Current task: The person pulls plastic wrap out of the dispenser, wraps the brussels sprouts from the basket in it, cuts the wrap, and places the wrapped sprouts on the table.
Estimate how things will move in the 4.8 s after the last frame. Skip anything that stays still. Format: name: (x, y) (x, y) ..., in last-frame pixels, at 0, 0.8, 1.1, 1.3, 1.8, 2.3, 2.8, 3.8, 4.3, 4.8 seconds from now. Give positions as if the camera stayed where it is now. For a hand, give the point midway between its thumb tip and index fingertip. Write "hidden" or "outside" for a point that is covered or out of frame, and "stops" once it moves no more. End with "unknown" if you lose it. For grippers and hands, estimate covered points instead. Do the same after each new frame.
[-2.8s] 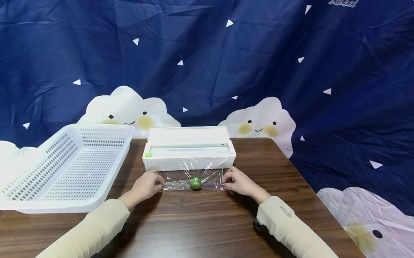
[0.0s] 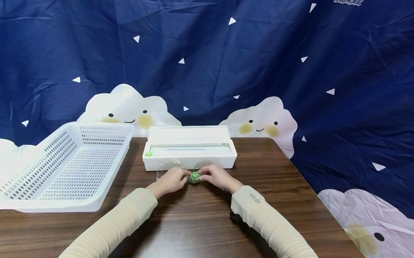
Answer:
left hand: (195, 176) (198, 176) (198, 176) (198, 177) (198, 180) (198, 183) (198, 182) (194, 181) (193, 182) (186, 168)

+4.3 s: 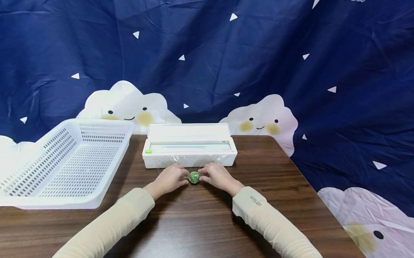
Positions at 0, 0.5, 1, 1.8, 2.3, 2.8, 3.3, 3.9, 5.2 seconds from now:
green slide cutter tab: (148, 151) (148, 151) (148, 151) (148, 151) (148, 151) (148, 151) (149, 151) (168, 151) (223, 150)
left hand: (193, 180) (186, 166) (166, 152) (155, 148) stops
right hand: (203, 175) (203, 170) (194, 157) (170, 147) (157, 150) (155, 151) (157, 151) (175, 151) (229, 150)

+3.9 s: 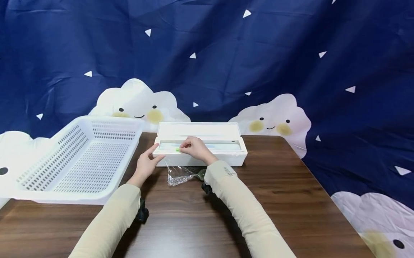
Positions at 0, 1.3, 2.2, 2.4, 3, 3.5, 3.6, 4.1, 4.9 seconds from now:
clear plastic wrap sheet: (188, 173) (188, 173) (188, 173) (188, 173) (188, 173) (188, 173) (188, 173) (204, 173) (202, 174)
green slide cutter tab: (178, 150) (234, 150) (239, 150) (243, 150) stops
left hand: (166, 149) (166, 149) (166, 149) (166, 149) (165, 149) (164, 152) (164, 153) (170, 157) (167, 164)
right hand: (185, 150) (239, 150) (247, 151) (249, 151) (250, 150) (243, 147) (236, 151) (225, 166) (221, 173)

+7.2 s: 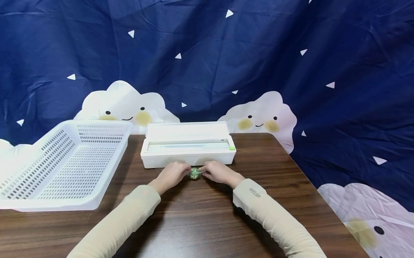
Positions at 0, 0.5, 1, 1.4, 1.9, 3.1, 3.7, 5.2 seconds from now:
left hand: (194, 172) (192, 177) (192, 180) (191, 178) (191, 181) (183, 180) (175, 183) (164, 179)
right hand: (206, 173) (207, 177) (204, 182) (202, 176) (204, 180) (211, 184) (216, 184) (222, 185)

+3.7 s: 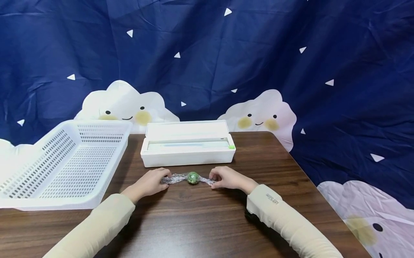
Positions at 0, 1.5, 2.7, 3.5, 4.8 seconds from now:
left hand: (175, 182) (164, 178) (187, 178) (188, 174) (194, 176)
right hand: (216, 183) (222, 184) (221, 183) (220, 186) (209, 202)

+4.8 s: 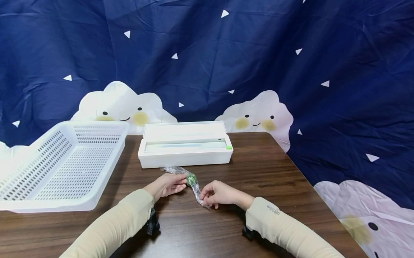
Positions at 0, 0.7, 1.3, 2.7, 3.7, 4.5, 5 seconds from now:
right hand: (207, 203) (202, 212) (201, 217) (198, 195) (197, 174) stops

